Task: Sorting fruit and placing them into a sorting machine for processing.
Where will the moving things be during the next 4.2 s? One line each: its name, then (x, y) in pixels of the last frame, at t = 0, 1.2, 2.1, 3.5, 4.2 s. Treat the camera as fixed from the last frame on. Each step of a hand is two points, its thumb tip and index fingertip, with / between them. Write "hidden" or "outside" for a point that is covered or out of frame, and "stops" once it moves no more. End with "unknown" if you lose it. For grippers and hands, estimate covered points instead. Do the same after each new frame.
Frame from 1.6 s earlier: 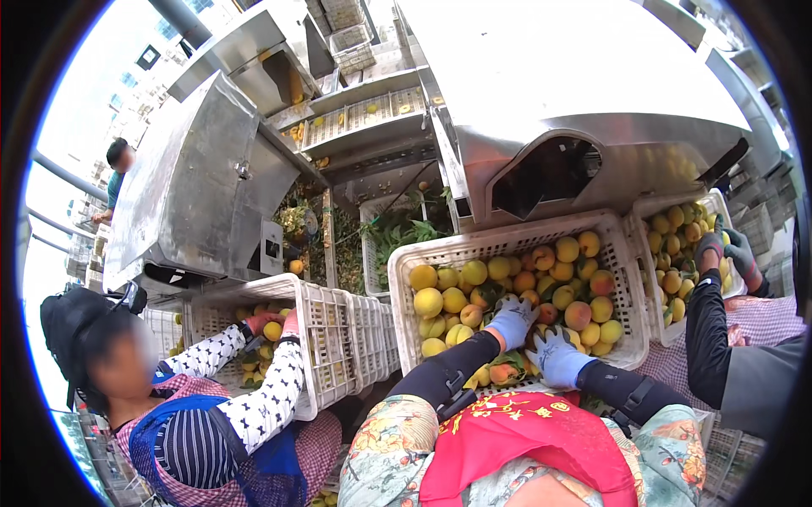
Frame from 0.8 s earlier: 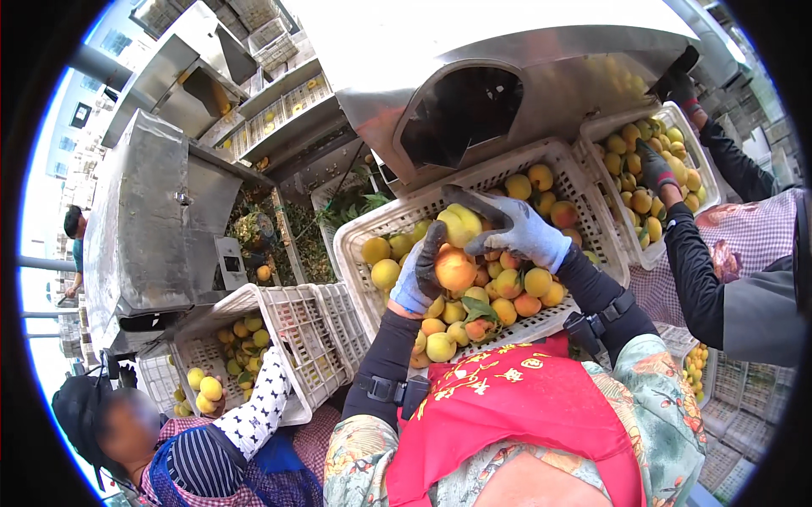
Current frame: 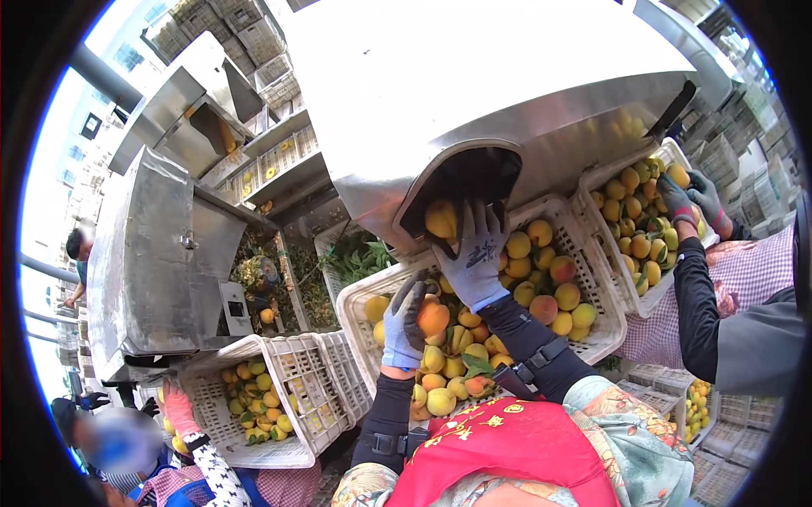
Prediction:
orange-red peach: (433, 317) (445, 252) hidden hidden hidden
yellow peach: hidden hidden (452, 280) (433, 176) hidden
red and yellow peach: hidden hidden hidden (425, 292) (436, 273)
left hand: (432, 301)/(424, 275) (438, 268)/(416, 241) (403, 340)/(398, 316) (441, 298)/(419, 269) (435, 292)/(413, 246)
right hand: (435, 240)/(466, 196) (438, 285)/(467, 222) (449, 294)/(459, 262) (435, 196)/(454, 158) (439, 303)/(455, 239)

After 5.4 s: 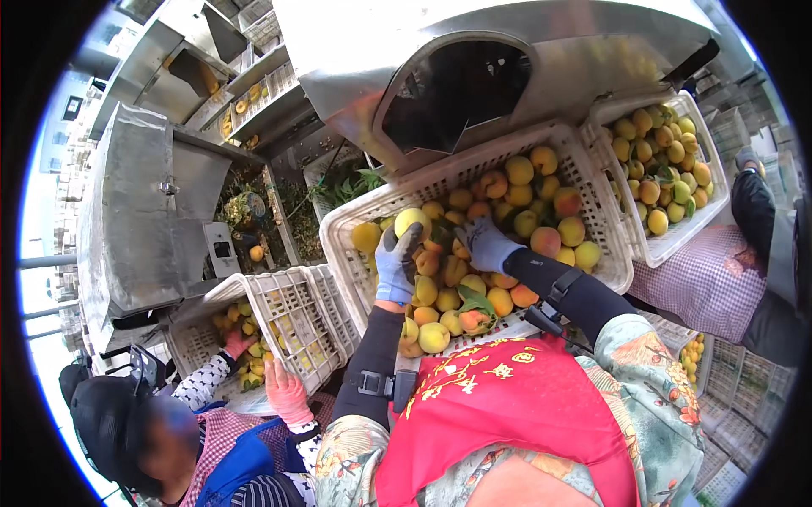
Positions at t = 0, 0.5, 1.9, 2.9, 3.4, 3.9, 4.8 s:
pale yellow peach: (412, 226) (418, 229) (436, 142) hidden hidden hidden hidden
yellow peach with red blush: hidden hidden hidden hidden (462, 219) (447, 164) hidden
reddish peach with leaf: (476, 319) (476, 319) (476, 319) hidden hidden (446, 235) (415, 205)
left hand: (415, 226)/(409, 218) (396, 239)/(424, 217) (450, 241)/(444, 213) (467, 296)/(463, 267) (452, 252)/(443, 227) (423, 194)/(433, 177) (405, 204)/(413, 177)
right hand: (474, 251)/(460, 226) (449, 251)/(454, 202) (434, 171)/(463, 113) (449, 244)/(467, 230) (467, 202)/(460, 207) (437, 194)/(458, 128) (437, 236)/(434, 166)

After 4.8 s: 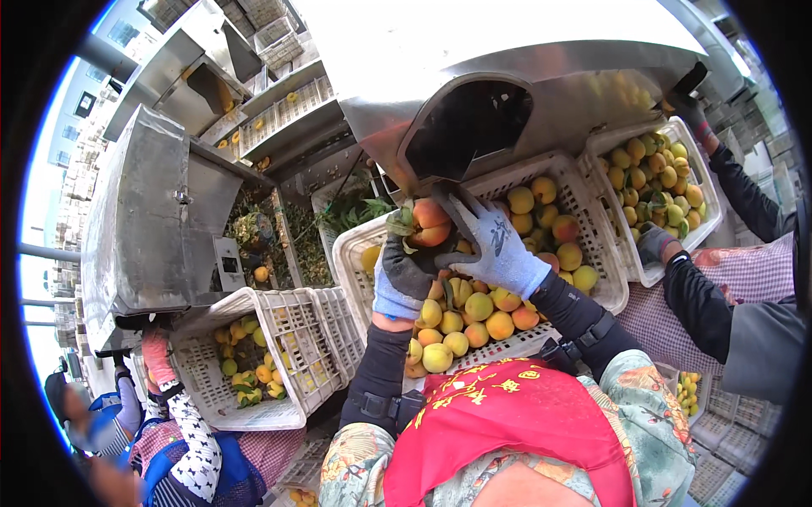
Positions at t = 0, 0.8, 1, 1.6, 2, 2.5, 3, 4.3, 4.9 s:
golden yellow peach: hidden hidden hidden (457, 256) (438, 246) (450, 183) (447, 157) hidden hidden
yellow dimpled peach: hidden hidden hidden (440, 293) (440, 291) (445, 272) (450, 249) hidden hidden
left hand: (417, 226)/(424, 201) (479, 319)/(511, 301) (470, 324)/(474, 277) (440, 285)/(435, 261) (447, 289)/(433, 252) (451, 232)/(440, 206) (452, 244)/(443, 213) (445, 300)/(443, 268) (438, 303)/(434, 273)
right hand: (445, 256)/(444, 191) (435, 135)/(465, 88) (463, 229)/(465, 202) (456, 277)/(468, 248) (442, 264)/(449, 218) (447, 218)/(470, 151) (446, 180)/(469, 127) (446, 168)/(452, 126) (445, 259)/(451, 251)

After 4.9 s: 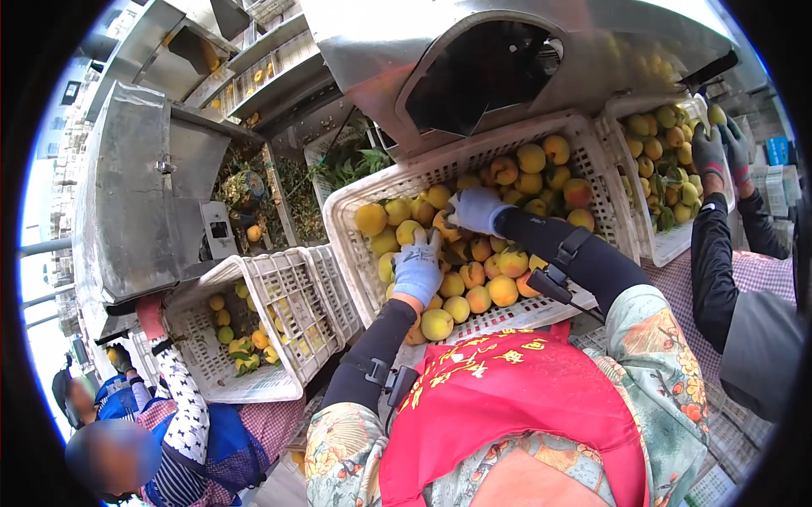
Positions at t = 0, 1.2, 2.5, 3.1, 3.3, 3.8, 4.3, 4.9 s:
yellow peach with pink blush: (448, 223) (539, 238) (450, 118) hidden hidden hidden hidden hidden
yellow-orange peach: hidden (472, 234) (418, 196) (440, 194) (452, 196) (454, 139) hidden hidden
large yellow-orange peach: hidden (471, 276) (433, 241) (445, 251) (447, 260) (458, 221) (429, 208) (448, 153)
left hand: (436, 266)/(432, 233) (446, 228)/(479, 227) (393, 199)/(422, 180) (426, 186)/(434, 164) (444, 202)/(435, 164) (432, 171)/(426, 146) (397, 174)/(417, 165) (426, 169)/(446, 148)
right hand: (444, 219)/(450, 211) (553, 231)/(533, 202) (454, 143)/(478, 89) (443, 225)/(442, 161) (457, 233)/(454, 156) (458, 170)/(472, 113) (440, 146)/(442, 85) (445, 193)/(479, 116)

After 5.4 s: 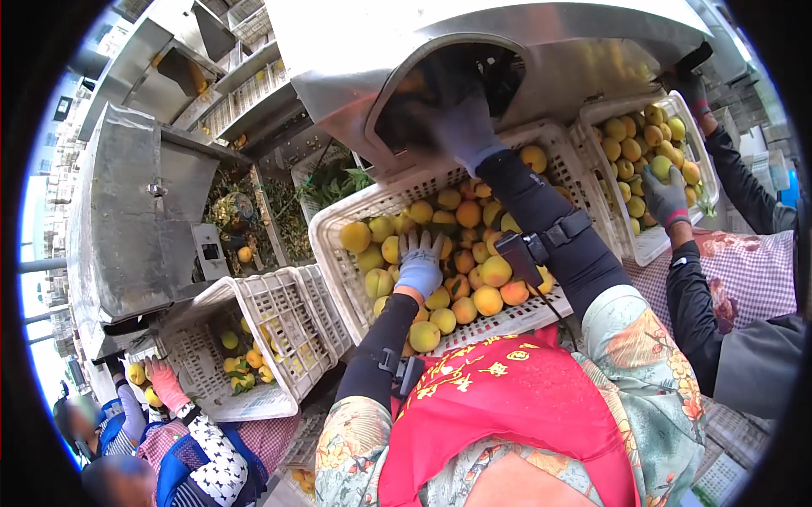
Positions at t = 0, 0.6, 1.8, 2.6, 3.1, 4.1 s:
large golden peach: hidden (438, 237) (385, 205) (411, 205) (422, 148) hidden
left hand: (437, 259)/(440, 227) (441, 246)/(438, 222) (363, 223)/(388, 187) (376, 198)/(420, 187) (451, 251)/(453, 233) (435, 244)/(449, 227)
right hand: (414, 110)/(428, 68) (488, 279)/(469, 242) (422, 185)/(462, 119) (417, 242)/(412, 163) (418, 178)/(449, 106) (478, 247)/(453, 209)

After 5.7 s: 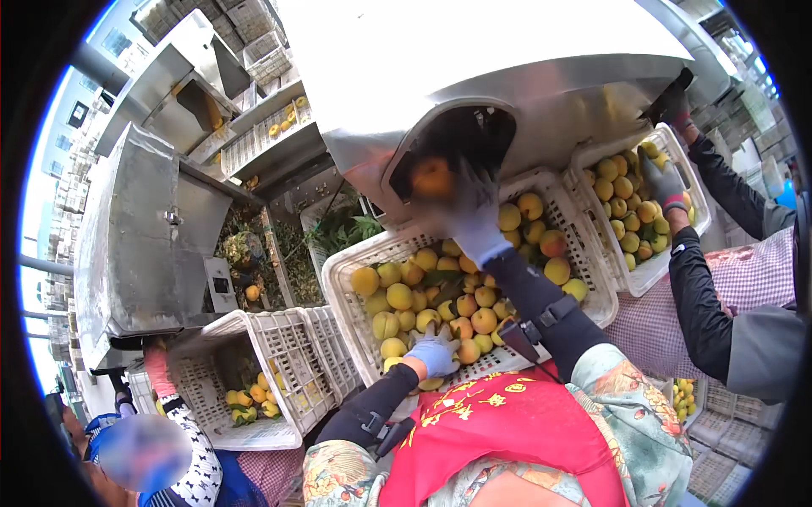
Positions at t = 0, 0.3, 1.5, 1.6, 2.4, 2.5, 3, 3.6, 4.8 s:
bright yellow peach: hidden hidden hidden hidden (434, 271) (430, 274) (412, 264) (403, 254) (438, 243)
greenish-yellow peach: hidden hidden hidden hidden (467, 244) (465, 245) (454, 252) (448, 221) hidden
left hand: (460, 358)/(460, 334) (451, 377)/(463, 354) (485, 249)/(456, 229) (486, 246)/(456, 229) (426, 265)/(449, 259) (420, 271)/(444, 264) (385, 279)/(427, 244) (394, 279)/(405, 228) (418, 249)/(416, 217)
right hand: (429, 198)/(453, 153) (447, 191)/(462, 150) (502, 240)/(506, 208) (501, 239)/(507, 207) (466, 261)/(473, 223) (465, 260)/(469, 222) (454, 280)/(461, 220) (442, 253)/(464, 189) (439, 276)/(446, 212)

